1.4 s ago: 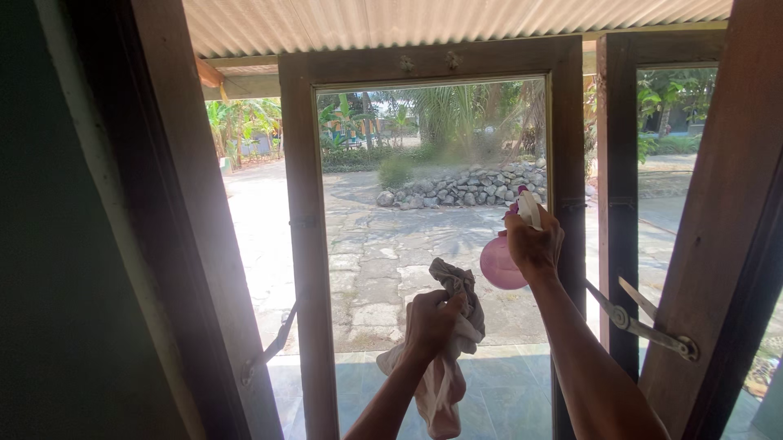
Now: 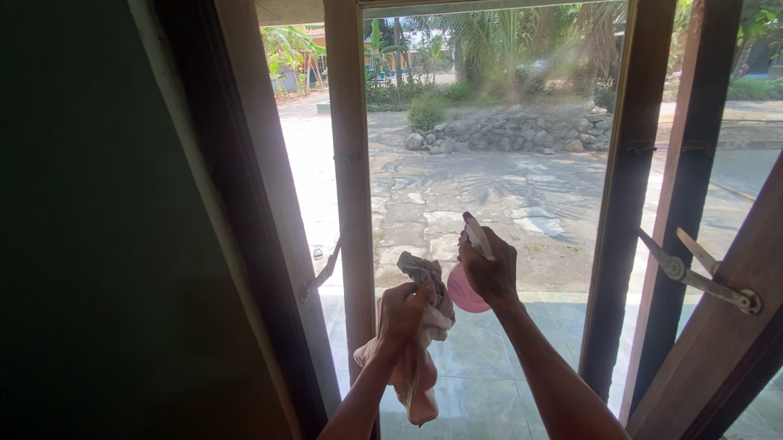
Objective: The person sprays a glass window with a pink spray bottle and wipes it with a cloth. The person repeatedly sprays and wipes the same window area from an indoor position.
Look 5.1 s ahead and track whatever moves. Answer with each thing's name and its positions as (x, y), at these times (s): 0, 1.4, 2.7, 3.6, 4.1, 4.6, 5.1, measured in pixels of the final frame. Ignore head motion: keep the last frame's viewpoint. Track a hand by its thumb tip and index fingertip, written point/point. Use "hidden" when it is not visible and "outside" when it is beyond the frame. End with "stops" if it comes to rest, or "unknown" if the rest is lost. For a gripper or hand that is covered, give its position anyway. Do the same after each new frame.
pink spray bottle: (471, 274) (585, 348) (465, 362) outside outside outside outside
pale pink cloth: (412, 339) (479, 401) (410, 409) outside outside outside outside
left hand: (429, 286)/(430, 295) (502, 355)/(500, 361) (427, 365)/(427, 369) outside outside outside outside
right hand: (467, 243)/(465, 234) (587, 315)/(598, 285) (460, 337)/(459, 322) outside outside outside outside

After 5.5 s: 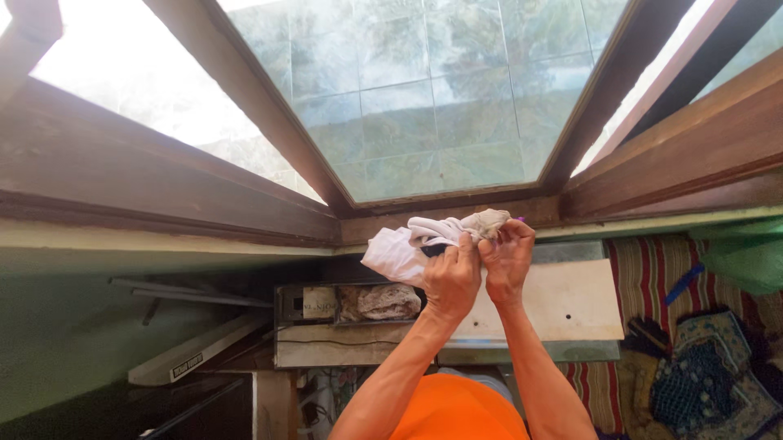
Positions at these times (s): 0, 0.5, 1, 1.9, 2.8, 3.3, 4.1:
pale pink cloth: (426, 244) (437, 221) (469, 156) (405, 144) (345, 128) (312, 133) (286, 141)
left hand: (473, 247)/(465, 231) (483, 223)/(474, 200) (443, 207)/(444, 170) (171, 23)/(114, 3) (161, 36)/(103, 7) (176, 42)/(124, 12) (175, 38)/(125, 6)
right hand: (484, 246)/(507, 223) (493, 197)/(505, 181) (552, 73)/(558, 64) (434, 9)/outside outside outside outside

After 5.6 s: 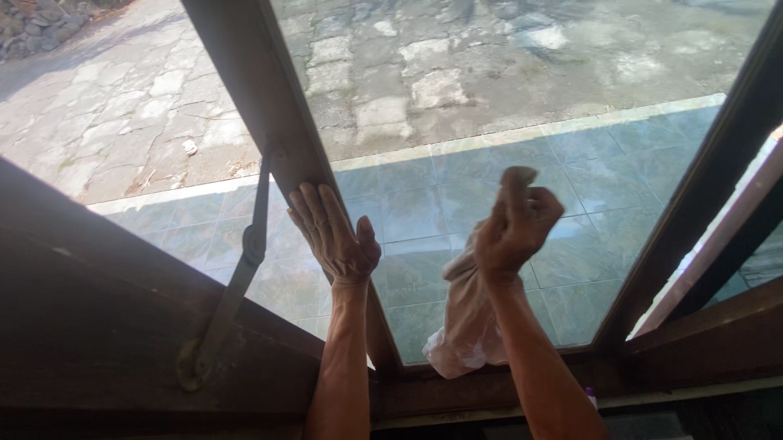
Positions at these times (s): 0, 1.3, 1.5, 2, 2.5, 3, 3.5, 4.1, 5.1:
pale pink cloth: (475, 293) (605, 277) (609, 293) (617, 283) (613, 265) (581, 254) (560, 258) (514, 291) (469, 288)
left hand: (365, 217)/(322, 186) (381, 210)/(328, 186) (379, 205)/(326, 182) (378, 208)/(325, 184) (378, 206)/(324, 181) (381, 207)/(324, 182) (377, 204)/(321, 182) (375, 202)/(320, 180) unknown
right hand: (503, 193)/(515, 171) (649, 165)/(659, 145) (626, 191)/(636, 175) (683, 167)/(699, 148) (684, 144)/(695, 122) (628, 124)/(640, 104) (544, 143)/(546, 117) (473, 188)/(460, 174) (446, 171)/(434, 157)

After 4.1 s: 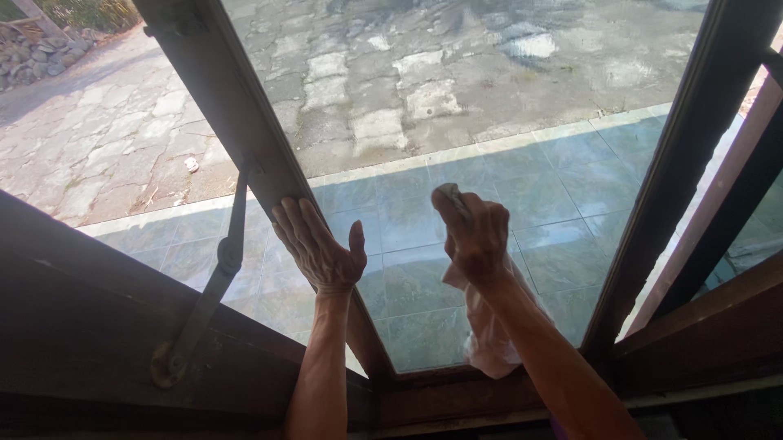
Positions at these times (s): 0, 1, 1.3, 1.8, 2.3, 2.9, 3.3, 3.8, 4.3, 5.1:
pale pink cloth: (489, 306) (446, 303) (415, 291) (405, 300) (394, 301) (374, 278) (389, 302) (425, 285) (483, 276) (546, 277)
right hand: (449, 206)/(435, 194) (421, 191)/(409, 179) (384, 183)/(372, 167) (370, 200)/(356, 187) (358, 195)/(343, 186) (325, 158)/(307, 145) (359, 196)/(342, 186) (458, 153)/(454, 134) (519, 136)/(521, 123) (573, 149)/(577, 132)

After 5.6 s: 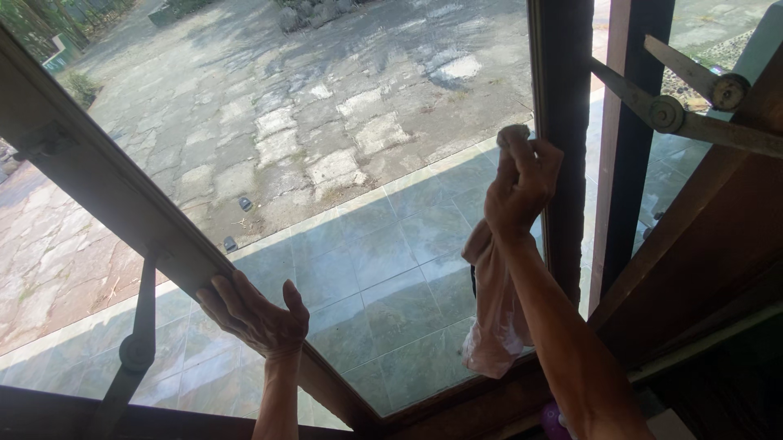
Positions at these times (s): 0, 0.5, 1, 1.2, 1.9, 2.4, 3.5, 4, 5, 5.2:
pale pink cloth: (495, 279) (508, 283) (496, 248) (505, 279) (456, 255) (431, 275) (384, 318) (358, 328) (307, 324) (299, 333)
right hand: (503, 143)/(505, 130) (523, 156)/(525, 143) (504, 97)/(502, 80) (501, 152)/(499, 139) (438, 123)/(437, 106) (383, 154)/(375, 140) (323, 206)/(309, 201) (297, 214)/(283, 207) (241, 199)/(225, 194) (210, 223)/(187, 218)

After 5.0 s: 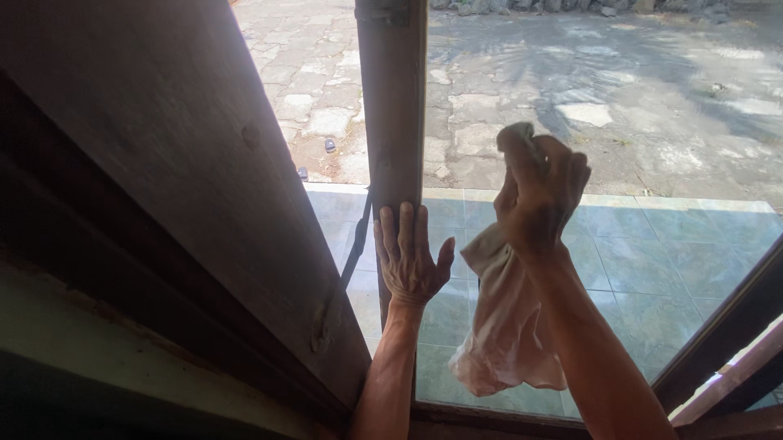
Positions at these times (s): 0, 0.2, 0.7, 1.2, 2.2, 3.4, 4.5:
pale pink cloth: (508, 293) (483, 294) (472, 295) (469, 309) (514, 288) (606, 320) (675, 323)
right hand: (512, 152)/(502, 140) (457, 157)/(443, 143) (443, 160)/(427, 142) (447, 185)/(436, 170) (519, 142)/(511, 126) (666, 183)/(675, 175) (747, 180)/(761, 172)

